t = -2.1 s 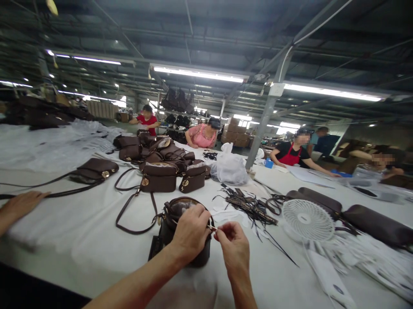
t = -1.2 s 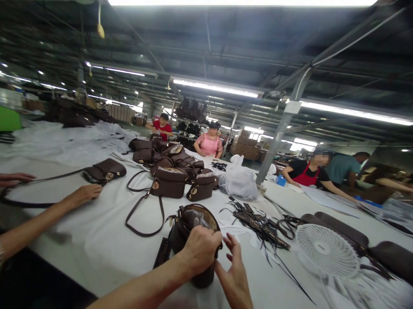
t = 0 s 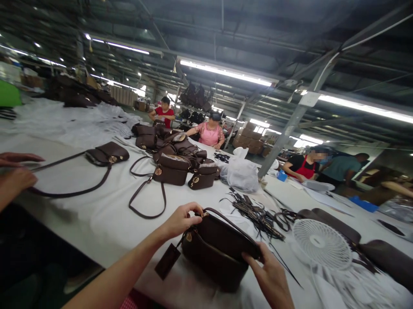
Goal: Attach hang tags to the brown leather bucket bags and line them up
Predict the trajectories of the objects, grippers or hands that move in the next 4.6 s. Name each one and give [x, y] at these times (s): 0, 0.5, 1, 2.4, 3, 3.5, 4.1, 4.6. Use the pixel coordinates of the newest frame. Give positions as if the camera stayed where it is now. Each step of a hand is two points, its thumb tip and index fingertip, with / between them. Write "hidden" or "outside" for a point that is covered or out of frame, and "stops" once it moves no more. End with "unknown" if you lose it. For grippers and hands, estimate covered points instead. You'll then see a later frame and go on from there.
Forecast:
brown leather bag with hang tag: [216, 251] [225, 255] [228, 273] [237, 270] [231, 260] [232, 230] [310, 194] [310, 194]
left hand: [199, 221]/[202, 218] [196, 228]/[206, 219] [211, 244]/[220, 235] [226, 248]/[235, 243] [232, 254]/[234, 232] [193, 205]/[197, 203] [189, 217]/[191, 218] [186, 209]/[188, 208]
right hand: [245, 252]/[248, 248] [196, 236]/[208, 223] [224, 237]/[221, 243] [233, 236]/[238, 244] [229, 241]/[237, 233] [255, 215]/[259, 213] [215, 183]/[214, 181] [209, 177]/[208, 179]

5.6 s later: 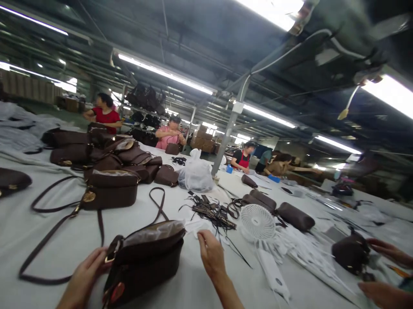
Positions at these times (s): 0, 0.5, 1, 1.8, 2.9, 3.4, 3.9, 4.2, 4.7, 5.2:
brown leather bag with long strap: [146, 262] [148, 263] [149, 264] [149, 264] [141, 274] [142, 275] [142, 276] [141, 277] [145, 272] [131, 278]
dark hang tag with gold lettering: hidden hidden [217, 213] outside [134, 263] hidden hidden hidden hidden hidden
right hand: [199, 237]/[194, 238] [200, 211]/[198, 211] [227, 207]/[219, 210] outside/[147, 304] [122, 256]/[125, 262] [118, 249]/[125, 254] [115, 251]/[123, 257] [115, 252]/[119, 256] [119, 255]/[117, 256] [98, 254]/[88, 259]

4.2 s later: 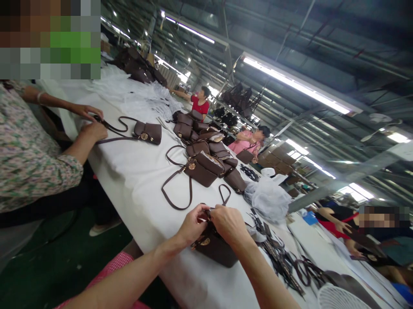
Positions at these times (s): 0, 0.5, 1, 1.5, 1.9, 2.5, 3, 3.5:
left hand: [207, 225]/[211, 211] [204, 220]/[212, 207] [201, 202]/[208, 196] [202, 196]/[208, 193] [201, 206]/[199, 201] [201, 201]/[201, 203] [204, 204]/[203, 206] [203, 206]/[203, 206]
right hand: [216, 215]/[214, 219] [217, 219]/[213, 218] [212, 209]/[204, 208] [205, 206]/[200, 210] [207, 207]/[202, 210] [207, 204]/[202, 208] [207, 203]/[203, 207] [210, 202]/[206, 204]

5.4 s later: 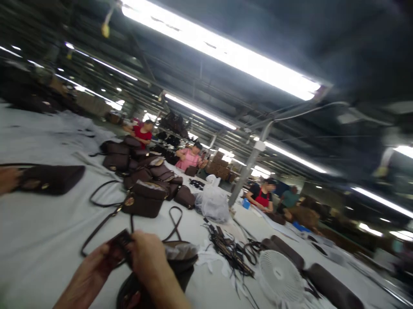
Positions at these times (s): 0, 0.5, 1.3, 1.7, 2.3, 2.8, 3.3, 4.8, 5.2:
brown leather bag with long strap: [158, 279] [165, 284] [163, 287] [160, 293] [160, 281] [157, 291] [159, 275] [158, 280] [158, 280]
dark hang tag with gold lettering: [119, 247] [113, 271] outside outside outside outside outside outside outside
left hand: [117, 245]/[124, 242] [118, 248]/[124, 247] [103, 295]/[110, 300] [157, 221]/[162, 229] [160, 226]/[161, 227] [186, 210]/[182, 212] [148, 185]/[148, 189] [186, 203]/[179, 205] [188, 226]/[188, 209]
right hand: [133, 248]/[131, 249] [125, 258]/[119, 263] [159, 270]/[155, 256] [167, 260]/[165, 245] [196, 210]/[190, 208] [221, 220]/[224, 226] unknown

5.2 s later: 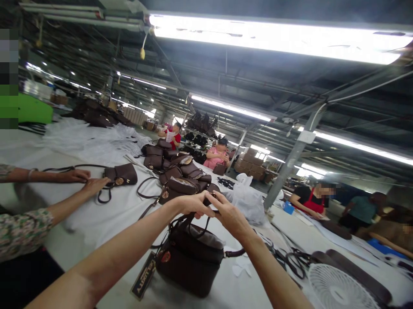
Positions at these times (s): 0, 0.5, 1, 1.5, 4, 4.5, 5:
brown leather bag with long strap: [190, 260] [195, 254] [199, 252] [202, 251] [211, 231] [194, 260] [193, 262]
dark hang tag with gold lettering: [144, 276] [152, 270] [161, 270] [167, 266] hidden hidden hidden
white paper strap band: hidden hidden [250, 269] [252, 263] hidden hidden [213, 221]
left hand: [215, 217]/[215, 202] [208, 221]/[211, 219] [209, 215]/[205, 216] [209, 214]/[205, 214] unknown
right hand: [214, 210]/[206, 193] [219, 207]/[219, 207] [247, 273]/[244, 263] [252, 260]/[250, 262] [209, 208]/[206, 212] [205, 234]/[204, 228] unknown

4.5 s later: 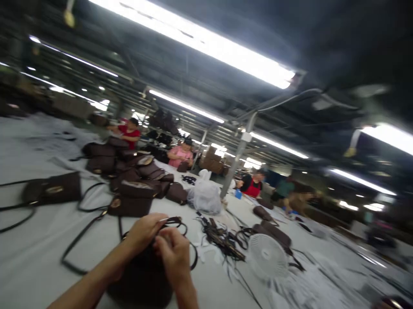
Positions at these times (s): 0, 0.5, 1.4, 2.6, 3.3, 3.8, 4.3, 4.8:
brown leather bag with long strap: [142, 276] [142, 279] [146, 283] [153, 262] [145, 282] [156, 262] [145, 269] [147, 276]
white paper strap band: hidden [166, 224] [164, 233] [164, 229] [159, 234] [163, 230] [164, 222] [168, 208]
left hand: [162, 221]/[167, 222] [162, 222]/[166, 220] [160, 226]/[164, 224] [159, 227]/[163, 222] [158, 229]/[162, 226] [159, 227]/[162, 225] [166, 222]/[162, 234] [168, 224]/[162, 234]

